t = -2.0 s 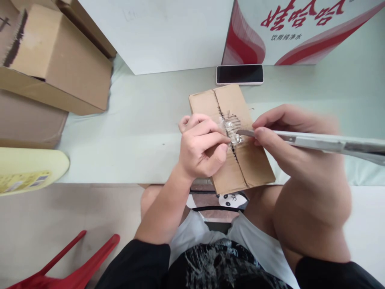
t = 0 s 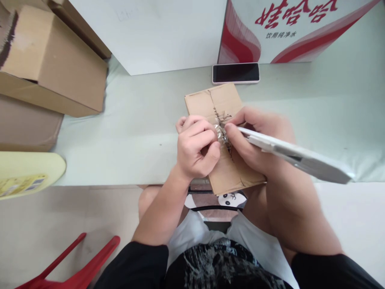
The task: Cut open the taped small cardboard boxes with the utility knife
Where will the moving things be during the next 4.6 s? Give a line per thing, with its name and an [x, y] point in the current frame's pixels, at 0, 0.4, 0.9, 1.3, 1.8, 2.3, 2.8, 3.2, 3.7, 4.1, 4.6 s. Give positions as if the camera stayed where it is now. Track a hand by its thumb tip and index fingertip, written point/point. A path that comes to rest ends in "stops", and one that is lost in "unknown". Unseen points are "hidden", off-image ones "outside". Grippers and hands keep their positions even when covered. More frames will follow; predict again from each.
white utility knife: [288, 153] [274, 152] [317, 134] [312, 130] [315, 127] [314, 125] [315, 127] [314, 130] stops
right hand: [224, 128]/[229, 135] [218, 131]/[221, 135] [230, 122]/[249, 143] [226, 125]/[237, 142] [230, 124]/[249, 146] [234, 132]/[253, 152] [235, 132]/[254, 154] [237, 130]/[254, 153] [241, 129]/[258, 154] [237, 126]/[252, 150] [240, 127]/[253, 150]

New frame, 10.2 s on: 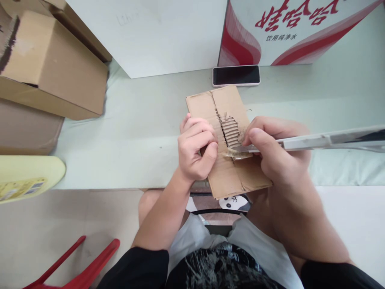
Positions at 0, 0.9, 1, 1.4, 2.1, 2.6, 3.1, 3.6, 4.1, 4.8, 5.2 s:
small taped cardboard box: [229, 142] [229, 142] [228, 142] [229, 142] [229, 142] [229, 142] [227, 140] [198, 121] [205, 118] [205, 115] [215, 116]
white utility knife: [322, 140] [323, 141] [322, 141] [323, 141] [323, 141] [319, 150] [302, 158] [302, 149] [282, 149] [282, 149] [312, 152]
left hand: [213, 141]/[210, 154] [214, 141]/[210, 154] [213, 141]/[210, 154] [212, 141]/[210, 154] [213, 141]/[210, 154] [214, 141]/[211, 154] [212, 140]/[211, 152] [172, 119]/[170, 134] [196, 132]/[189, 130] [192, 125]/[184, 113] [200, 130]/[194, 121]
right hand: [245, 130]/[253, 156] [246, 131]/[252, 155] [246, 131]/[252, 155] [245, 131]/[252, 155] [245, 129]/[252, 155] [264, 126]/[249, 149] [255, 112]/[261, 116] [261, 108]/[257, 119] [241, 123]/[247, 123] [240, 123]/[247, 125] [264, 113]/[271, 114]

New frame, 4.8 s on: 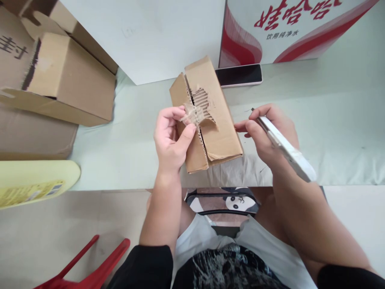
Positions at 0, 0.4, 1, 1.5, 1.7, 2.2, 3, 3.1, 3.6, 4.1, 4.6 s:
small taped cardboard box: [206, 116] [215, 118] [220, 116] stops
white utility knife: [285, 148] [315, 150] [263, 175] [256, 158] [251, 158] [361, 162] [288, 149] [285, 150] [274, 146] [314, 153] [276, 146]
left hand: [194, 127]/[186, 116] [201, 131]/[196, 123] [220, 130]/[220, 128] [223, 131]/[225, 124] [219, 133]/[226, 122] [215, 134]/[227, 113] stops
right hand: [241, 123]/[249, 125] [264, 112]/[271, 113] [226, 146]/[225, 147] [229, 131]/[235, 129] [229, 129]/[232, 125] [266, 114]/[270, 124] [240, 129]/[245, 129] [239, 130]/[243, 130] [234, 131]/[235, 130] [253, 128]/[257, 134] [234, 127]/[237, 124]

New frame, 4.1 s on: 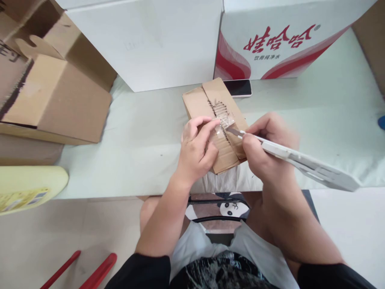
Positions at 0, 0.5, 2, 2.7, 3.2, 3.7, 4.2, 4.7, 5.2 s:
white utility knife: [295, 160] [264, 154] [263, 162] [264, 161] [262, 163] [261, 163] [262, 165] [266, 164] [276, 161]
right hand: [244, 137]/[248, 143] [227, 136]/[231, 133] [232, 140]/[235, 139] [230, 140]/[235, 139] [229, 141]/[233, 139] [230, 141]/[233, 139] [230, 141]/[234, 139] [231, 140]/[235, 137] [237, 137]/[242, 137]

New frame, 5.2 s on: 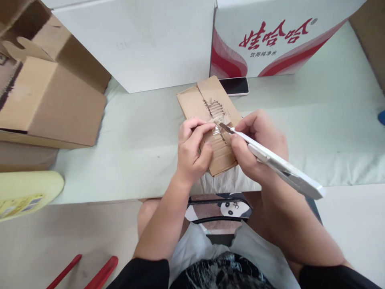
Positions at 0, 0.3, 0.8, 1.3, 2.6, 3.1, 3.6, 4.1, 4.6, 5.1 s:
white utility knife: [274, 162] [281, 162] [289, 160] [286, 162] [286, 165] stops
right hand: [233, 137]/[239, 137] [235, 136]/[240, 136] [237, 134]/[243, 136] [234, 141]/[239, 141] [233, 143]/[238, 144] stops

